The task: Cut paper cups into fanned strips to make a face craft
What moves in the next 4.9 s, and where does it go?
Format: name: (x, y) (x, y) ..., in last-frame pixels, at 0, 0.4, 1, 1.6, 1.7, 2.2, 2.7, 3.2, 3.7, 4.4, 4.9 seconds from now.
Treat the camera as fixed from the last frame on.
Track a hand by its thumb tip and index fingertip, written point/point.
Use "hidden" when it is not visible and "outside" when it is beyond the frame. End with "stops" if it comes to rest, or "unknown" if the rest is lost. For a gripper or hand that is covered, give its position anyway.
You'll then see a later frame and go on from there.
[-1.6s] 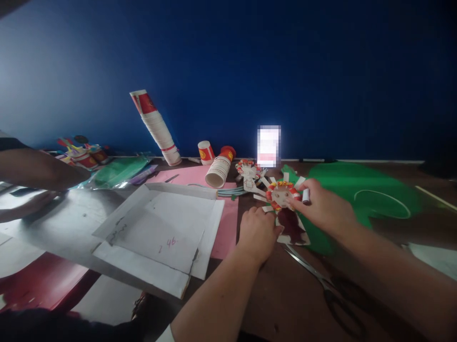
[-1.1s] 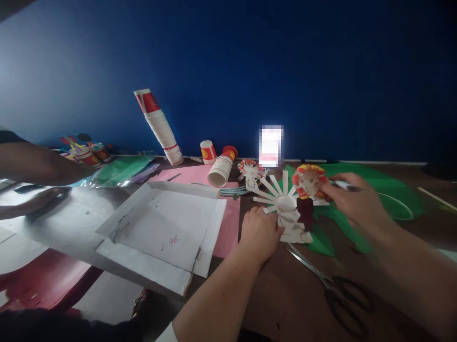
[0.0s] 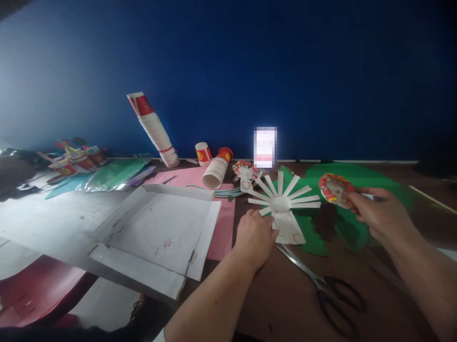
paper cup face with red and yellow rim: (336, 190) (332, 193) (329, 197) (385, 171) (359, 180) (293, 209) (279, 201) (279, 201) (281, 200) (279, 201) (276, 200)
white paper cup cut into fanned strips: (280, 205) (280, 205) (279, 205) (281, 206) (281, 205) (273, 196) (277, 205) stops
white marker pen: (368, 197) (365, 197) (358, 199) (423, 189) (399, 191) (321, 203) (301, 198) (299, 198) (301, 197) (299, 198) (297, 195)
left hand: (276, 229)/(271, 228) (276, 231)/(273, 233) (275, 232)/(272, 237) (276, 233)/(278, 238) (277, 234)/(278, 239) (277, 238)/(277, 240) (272, 236)/(272, 242) stops
right hand: (340, 196)/(351, 192) (339, 192)/(352, 195) (334, 197)/(352, 195) (377, 180)/(399, 174) (361, 185)/(379, 176) (301, 205)/(306, 199) (290, 203)/(294, 193) (290, 200)/(293, 192) (292, 200)/(294, 192) (290, 201)/(291, 192) (287, 197)/(290, 191)

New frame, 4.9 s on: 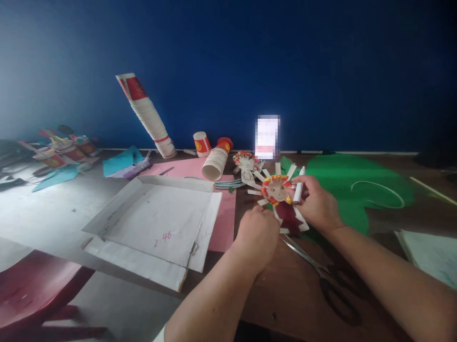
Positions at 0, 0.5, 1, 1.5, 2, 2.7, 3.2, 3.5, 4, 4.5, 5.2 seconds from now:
white marker pen: (299, 186) (315, 186) (331, 249) (334, 248) (333, 247) (333, 245) (333, 245) (336, 241) (308, 209) (299, 211) (300, 211)
left hand: (272, 228)/(273, 233) (279, 231)/(282, 232) (282, 236)/(283, 237) (282, 229)/(283, 231) (284, 228)/(283, 227) (285, 226)/(284, 224) (284, 229)/(283, 231) (286, 234)/(284, 234) (290, 234)/(287, 228) (288, 236)/(285, 229) (288, 238)/(284, 233)
right hand: (289, 189)/(292, 182) (294, 193)/(306, 179) (327, 251)/(311, 241) (325, 245)/(313, 239) (322, 243)/(312, 238) (322, 242)/(311, 238) (322, 243)/(311, 238) (321, 239)/(309, 231) (295, 207)/(288, 204) (289, 209)/(285, 205) (288, 210)/(285, 206)

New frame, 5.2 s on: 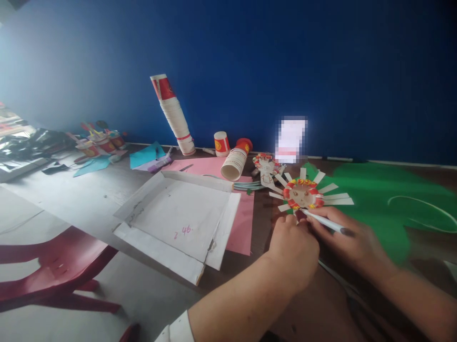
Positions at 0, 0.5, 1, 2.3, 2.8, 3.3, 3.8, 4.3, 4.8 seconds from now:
right hand: (312, 219)/(308, 214) (311, 218)/(307, 215) (310, 219)/(308, 216) (308, 218)/(306, 216) (307, 217)/(306, 217) (307, 217)/(306, 217) (308, 217)/(308, 219) (309, 219)/(309, 222) (309, 219)/(309, 224)

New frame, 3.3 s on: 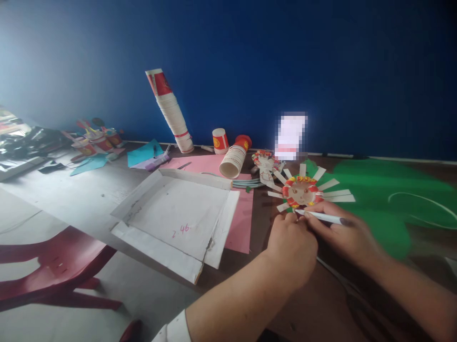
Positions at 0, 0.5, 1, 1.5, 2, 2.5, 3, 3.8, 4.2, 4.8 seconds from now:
white marker pen: (323, 218) (323, 218) (323, 218) (324, 219) (404, 199) (361, 200) (349, 207) (328, 219) (323, 216) (322, 215)
right hand: (307, 214)/(306, 214) (307, 215)/(307, 216) (308, 217)/(308, 219) (308, 216)/(309, 221) (374, 191)/(375, 178) (336, 193)/(345, 191) unknown

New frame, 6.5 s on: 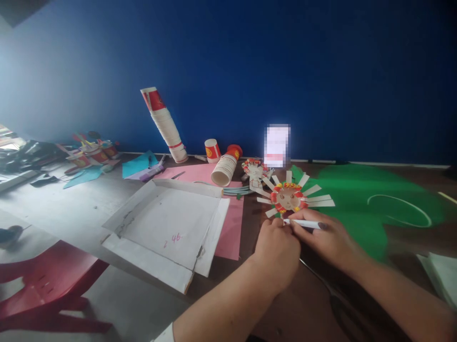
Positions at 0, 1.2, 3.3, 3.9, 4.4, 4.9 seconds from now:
paper cup face with red and yellow rim: (288, 199) (287, 199) hidden (357, 192) stops
white paper cup cut into fanned strips: (289, 204) (288, 207) (288, 205) (288, 197) (282, 191) (281, 191)
white marker pen: (306, 223) (335, 205) hidden (432, 193) (357, 223) (329, 240)
left hand: (294, 247)/(290, 245) (293, 242)/(291, 238) (281, 221)/(280, 230) (278, 214)/(278, 219) (272, 210)/(273, 213) (272, 209)/(272, 212)
right hand: (293, 222)/(290, 224) (301, 202)/(305, 194) unknown

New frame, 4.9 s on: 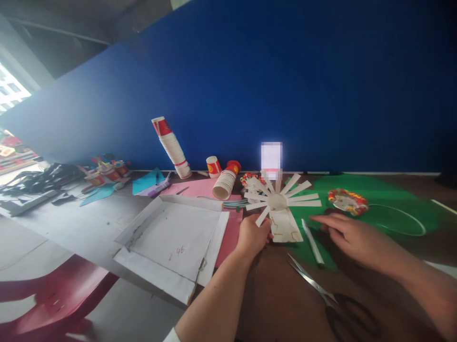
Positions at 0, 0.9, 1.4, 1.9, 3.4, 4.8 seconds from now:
white paper cup cut into fanned strips: (277, 203) (277, 202) (273, 198) (268, 194) (251, 179) (255, 177)
black-handled scissors: (326, 295) (326, 295) (327, 293) (328, 291) (300, 221) (294, 227)
left hand: (270, 220)/(270, 224) (269, 219)/(270, 223) (268, 217)/(269, 220) (265, 217)/(266, 218) (253, 197)/(253, 197) (254, 196)/(255, 198)
right hand: (327, 227)/(309, 217) (315, 225)/(309, 225) unknown

